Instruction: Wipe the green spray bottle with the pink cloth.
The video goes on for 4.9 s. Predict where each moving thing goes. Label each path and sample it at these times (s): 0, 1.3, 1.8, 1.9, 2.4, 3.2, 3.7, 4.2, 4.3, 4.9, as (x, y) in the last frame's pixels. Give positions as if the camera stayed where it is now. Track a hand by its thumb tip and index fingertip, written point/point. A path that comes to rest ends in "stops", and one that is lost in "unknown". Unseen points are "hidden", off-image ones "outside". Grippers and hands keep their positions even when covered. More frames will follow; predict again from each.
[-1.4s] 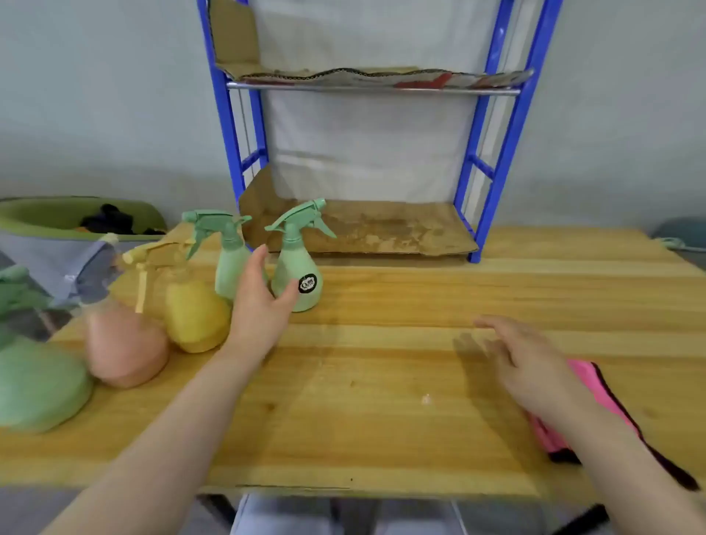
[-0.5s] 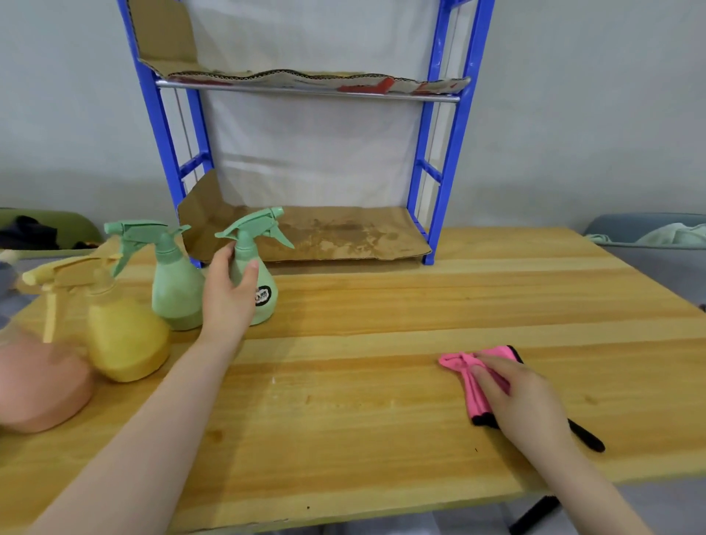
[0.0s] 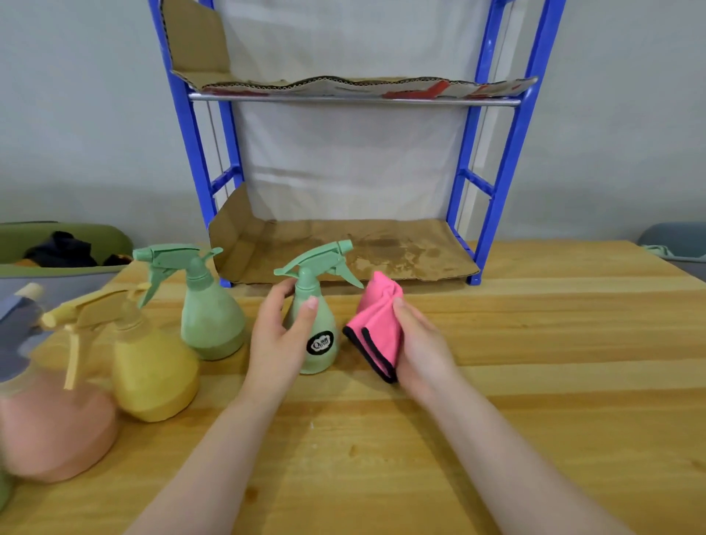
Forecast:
green spray bottle with black label: (313, 318) (304, 305) (292, 309) (305, 314) (338, 328) (318, 301) (293, 299) (329, 314) (331, 315) (306, 308)
pink cloth with black trim: (376, 325) (332, 329) (334, 338) (337, 341) (339, 346) (332, 327) (333, 336) (341, 338) (340, 337) (309, 328)
left hand: (312, 294)/(301, 274) (287, 282)/(303, 276) (261, 277)/(286, 269) (280, 281)/(307, 273) (325, 300)/(346, 289) (314, 285)/(316, 269) (252, 270)/(255, 256) (338, 301)/(340, 284) (339, 297)/(342, 285) (295, 281)/(300, 267)
right hand: (391, 301)/(378, 300) (317, 325)/(325, 282) (329, 319)/(326, 284) (324, 318)/(319, 291) (327, 318)/(323, 309) (323, 324)/(337, 278) (331, 321)/(331, 282) (326, 320)/(320, 296) (327, 317)/(324, 294) (315, 332)/(318, 290)

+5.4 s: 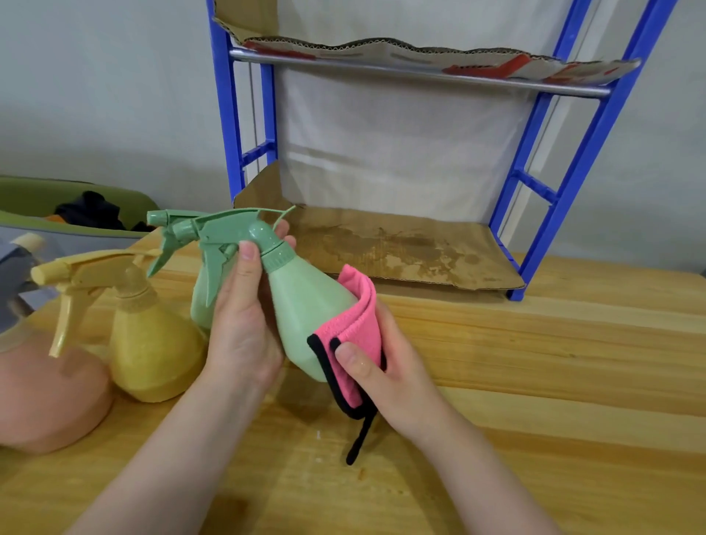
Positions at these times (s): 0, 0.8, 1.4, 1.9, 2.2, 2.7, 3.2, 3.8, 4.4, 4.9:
green spray bottle with black label: (296, 289) (389, 299) (348, 304) (305, 287) (321, 305) (371, 316) (356, 301) (304, 285) (360, 334) (358, 317)
pink cloth with black trim: (351, 336) (390, 326) (358, 333) (361, 337) (356, 348) (376, 341) (370, 328) (365, 341) (362, 367) (357, 348)
left hand: (252, 240)/(275, 225) (368, 296)/(381, 275) (348, 290)/(362, 279) (250, 247)/(289, 243) (287, 256)/(327, 258) (365, 293)/(391, 279) (369, 297)/(379, 272) (258, 244)/(286, 239) (361, 305)/(375, 304) (361, 288)/(366, 297)
right hand: (332, 340)/(345, 274) (375, 303)/(385, 297) (328, 338)/(360, 285) (345, 329)/(371, 276) (338, 336)/(353, 280) (348, 323)/(358, 306) (336, 326)/(358, 286) (345, 331)/(365, 274) (334, 339)/(339, 301) (326, 339)/(343, 310)

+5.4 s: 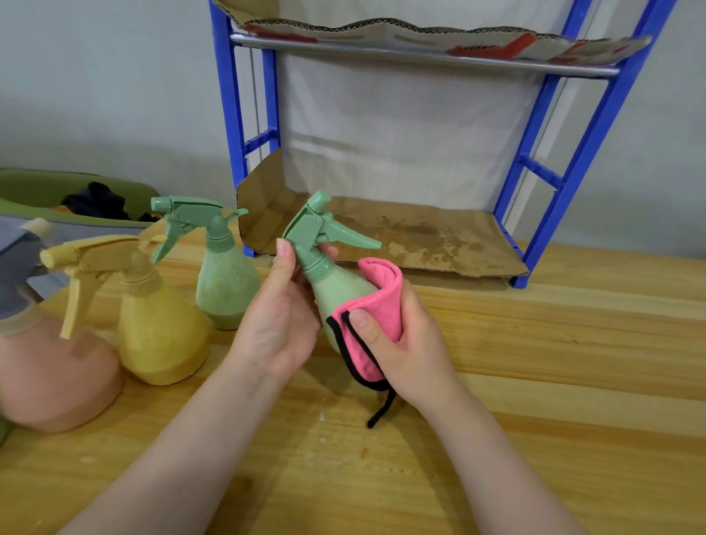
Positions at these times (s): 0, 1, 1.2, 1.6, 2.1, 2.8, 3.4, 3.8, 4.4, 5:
green spray bottle with black label: (335, 287) (335, 287) (332, 297) (355, 318) (365, 326) (343, 312) (352, 319) (349, 326) (343, 336) (350, 322)
pink cloth with black trim: (371, 322) (425, 295) (433, 289) (422, 299) (428, 307) (423, 301) (416, 293) (407, 319) (401, 355) (400, 294)
left hand: (283, 238)/(327, 238) (291, 234)/(319, 226) (316, 248)/(336, 242) (376, 287)/(386, 281) (391, 291)/(401, 284) (389, 304)/(391, 287) (370, 282)/(375, 273) (365, 275)/(367, 274) (357, 267)/(362, 274) (351, 261)/(359, 266)
right hand: (352, 311)/(363, 264) (459, 261)/(405, 261) (467, 266)/(410, 261) (395, 288)/(423, 260) (454, 262)/(433, 300) (428, 264)/(402, 278) (398, 267)/(403, 252) (371, 283)/(368, 285) (360, 310)/(376, 354) (384, 285)/(397, 282)

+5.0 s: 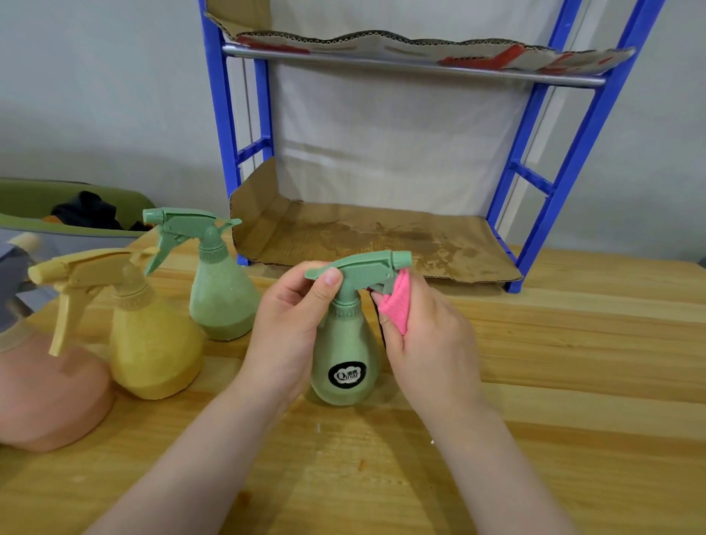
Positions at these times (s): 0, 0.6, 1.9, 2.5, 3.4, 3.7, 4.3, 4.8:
green spray bottle with black label: (345, 333) (344, 362) (352, 313) (353, 318) (344, 302) (336, 302) (306, 280) (321, 287)
pink cloth with black trim: (395, 303) (413, 330) (400, 319) (401, 323) (406, 335) (398, 320) (414, 308) (392, 326)
left hand: (345, 271)/(354, 276) (350, 318)/(384, 299) (352, 318)/(367, 304) (364, 325)/(375, 293) (370, 304)/(357, 273) (363, 299)/(357, 271) (273, 245)/(288, 223) (282, 250)/(313, 241)
right hand: (379, 295)/(392, 291) (391, 301)/(384, 309) (376, 292)/(390, 279) (387, 279)/(391, 273) (389, 276)/(374, 286) (384, 280)/(377, 275) (410, 293)/(420, 258) (384, 307)/(391, 270)

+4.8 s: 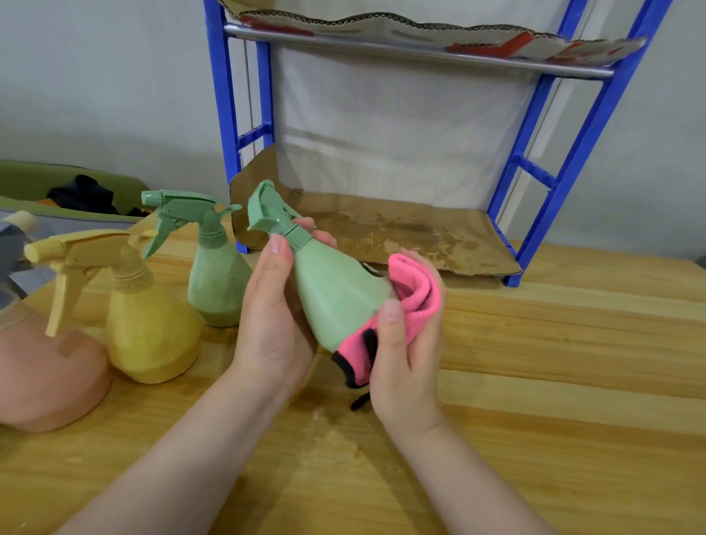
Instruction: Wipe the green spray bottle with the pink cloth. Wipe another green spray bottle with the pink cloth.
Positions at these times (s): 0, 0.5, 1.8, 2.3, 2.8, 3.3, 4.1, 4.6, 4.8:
green spray bottle with black label: (322, 274) (312, 274) (322, 281) (276, 258) (370, 276) (495, 281) (517, 285) stops
pink cloth with black trim: (393, 314) (352, 371) (373, 367) (355, 349) (466, 341) (598, 339) (579, 339) (425, 351) (323, 345)
left hand: (283, 235)/(315, 227) (290, 238)/(300, 223) (278, 234)/(311, 229) (236, 222)/(252, 211) (394, 241)/(382, 228) (534, 257)/(518, 240) (518, 286)/(504, 249) (275, 314)/(274, 297) (122, 360)/(111, 352)
right hand: (385, 295)/(393, 258) (389, 284)/(325, 294) (398, 292)/(360, 305) (355, 288)/(349, 286) (454, 327)/(476, 283) (597, 324)/(623, 319) (578, 324)/(600, 321) (427, 335)/(439, 336) (324, 322)/(335, 320)

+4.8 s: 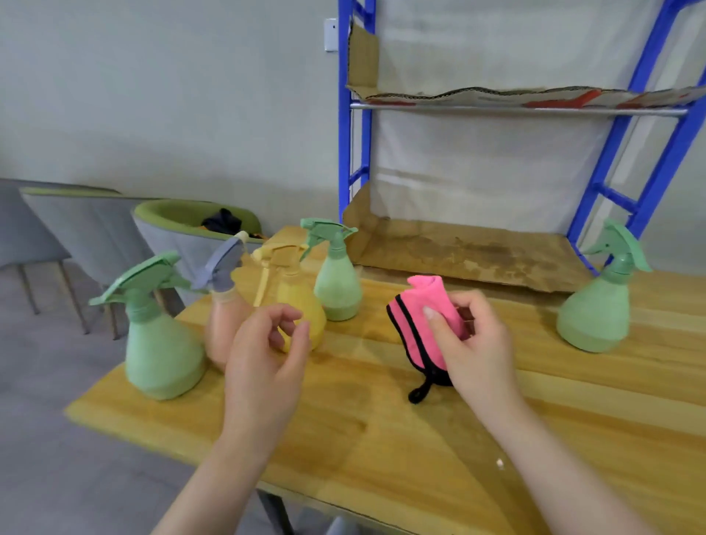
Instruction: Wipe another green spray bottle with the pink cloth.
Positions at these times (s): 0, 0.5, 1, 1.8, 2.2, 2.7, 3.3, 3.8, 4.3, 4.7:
pink cloth with black trim: (426, 329) (325, 338) (357, 344) (478, 298) (487, 309) (462, 319) (451, 329) (474, 326) stops
plain green spray bottle: (157, 336) (157, 336) (155, 344) (406, 307) (436, 300) (422, 307) (433, 297) (463, 298) (454, 296) (424, 277)
left hand: (304, 322)/(303, 314) (152, 322)/(114, 318) (151, 312)/(143, 304) (413, 256)/(408, 263) (435, 261)/(442, 260) (417, 268)/(426, 272) (438, 267)/(444, 270) (470, 268)/(470, 273) (460, 261)/(467, 267) (399, 236)/(417, 235)
right hand: (427, 312)/(435, 310) (325, 316)/(334, 316) (358, 322)/(365, 325) (503, 268)/(485, 267) (509, 278)/(484, 277) (466, 299)/(454, 303) (444, 311)/(461, 290) (491, 292)/(481, 308) (451, 309)/(469, 287) (453, 312)/(469, 284)

